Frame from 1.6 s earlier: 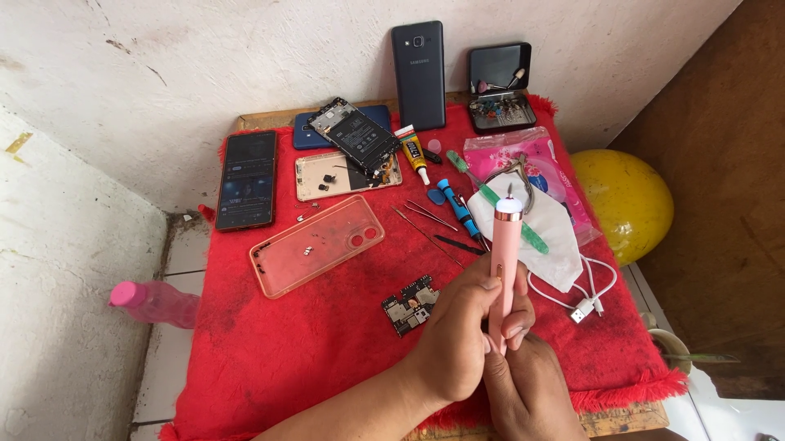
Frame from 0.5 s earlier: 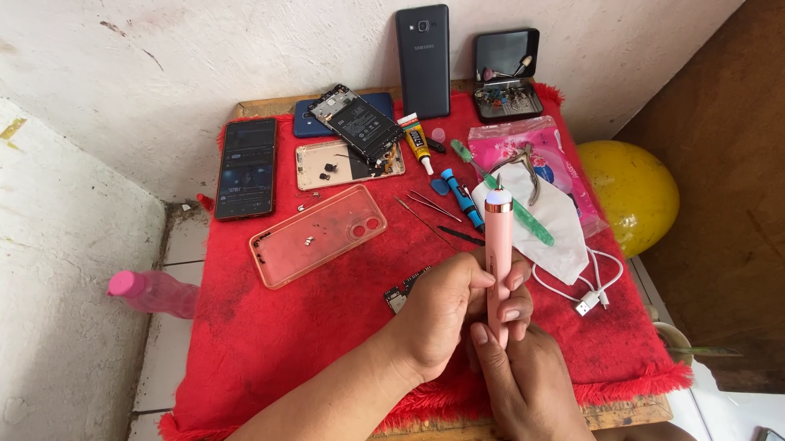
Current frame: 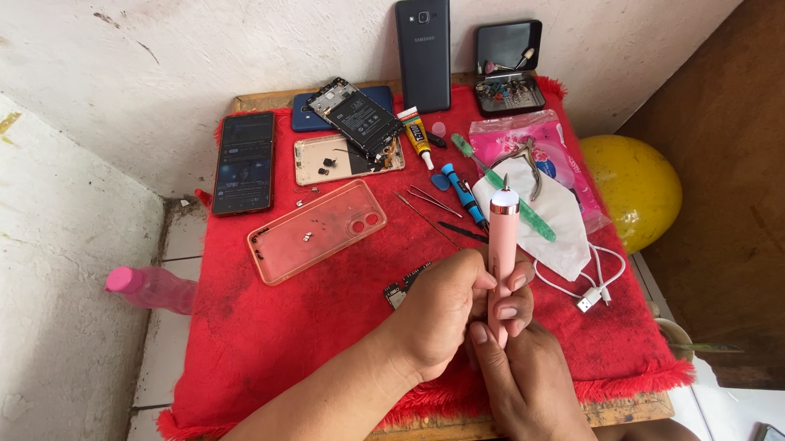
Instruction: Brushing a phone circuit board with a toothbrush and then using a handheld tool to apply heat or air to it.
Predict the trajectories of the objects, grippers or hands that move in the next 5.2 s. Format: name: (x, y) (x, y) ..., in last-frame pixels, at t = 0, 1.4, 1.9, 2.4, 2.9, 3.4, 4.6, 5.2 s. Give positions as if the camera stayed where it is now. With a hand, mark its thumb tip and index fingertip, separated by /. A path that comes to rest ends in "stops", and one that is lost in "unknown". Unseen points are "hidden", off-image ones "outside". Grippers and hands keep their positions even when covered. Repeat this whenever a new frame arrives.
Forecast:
pink pen-shaped rotary tool: (500, 266) (514, 258) (512, 258) (503, 252) (571, 278) (509, 357) (501, 357) (503, 353)
left hand: (493, 287)/(504, 291) (508, 277)/(531, 290) (508, 278)/(526, 288) (486, 221)/(517, 224) (420, 254)/(416, 254) (393, 315)/(389, 280) (390, 332)/(390, 289) (391, 327)/(392, 288)
right hand: (479, 331)/(491, 358) (494, 332)/(501, 359) (490, 331)/(499, 360) (517, 323)/(500, 308) (535, 266)/(539, 211) (453, 336)/(449, 317) (448, 338)/(445, 313) (451, 333)/(449, 309)

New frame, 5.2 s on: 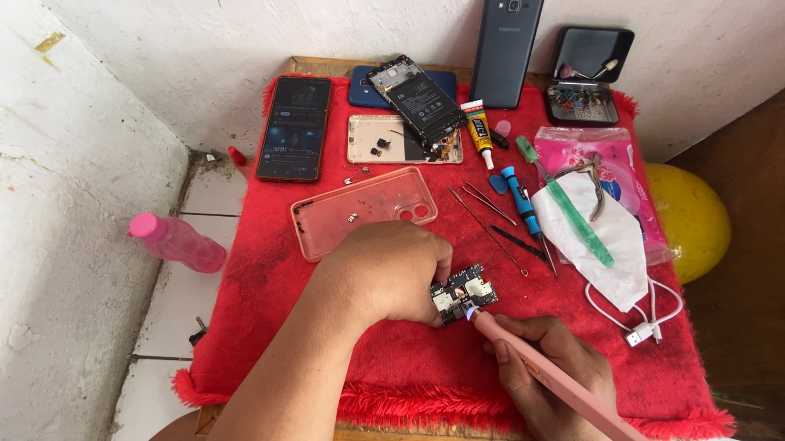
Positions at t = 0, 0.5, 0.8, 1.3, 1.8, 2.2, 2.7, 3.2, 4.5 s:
pink pen-shaped rotary tool: (554, 376) (568, 380) (559, 378) (570, 370) (565, 368) (557, 367) (556, 369) (555, 366) (550, 370)
left hand: (436, 327)/(438, 286) (441, 319)/(437, 287) (441, 305)/(436, 281) (442, 301)/(441, 279) (445, 300)/(440, 279) stops
right hand: (500, 346)/(498, 320) (514, 341)/(500, 304) (497, 338)/(495, 309) (505, 332)/(503, 313) (508, 341)/(502, 319) (511, 341)/(494, 319) (522, 344)/(495, 316) (524, 342)/(498, 336) (524, 349)/(494, 336)

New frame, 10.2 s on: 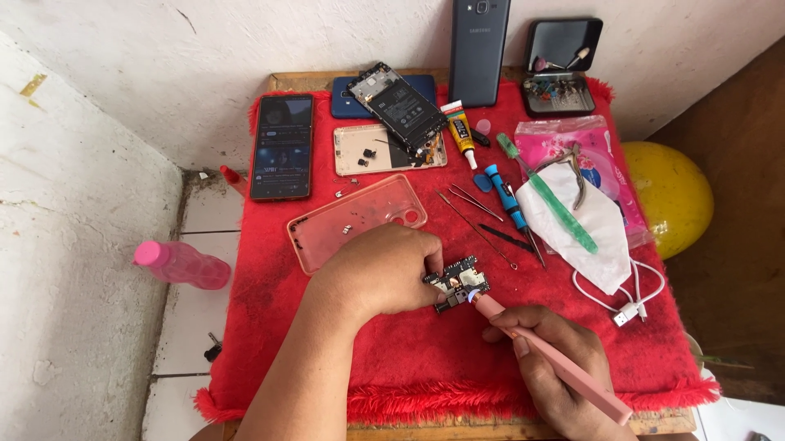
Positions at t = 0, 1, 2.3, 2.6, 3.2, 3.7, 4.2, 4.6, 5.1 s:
pink pen-shaped rotary tool: (548, 355) (541, 352) (561, 353) (561, 346) (561, 347) (561, 346) (560, 346) (560, 350) (564, 354)
right hand: (520, 334)/(493, 324) (515, 333)/(489, 324) (529, 334)/(505, 329) (529, 332)/(504, 325) (530, 331)/(505, 325) (531, 331)/(506, 326) (532, 334)/(506, 328) stops

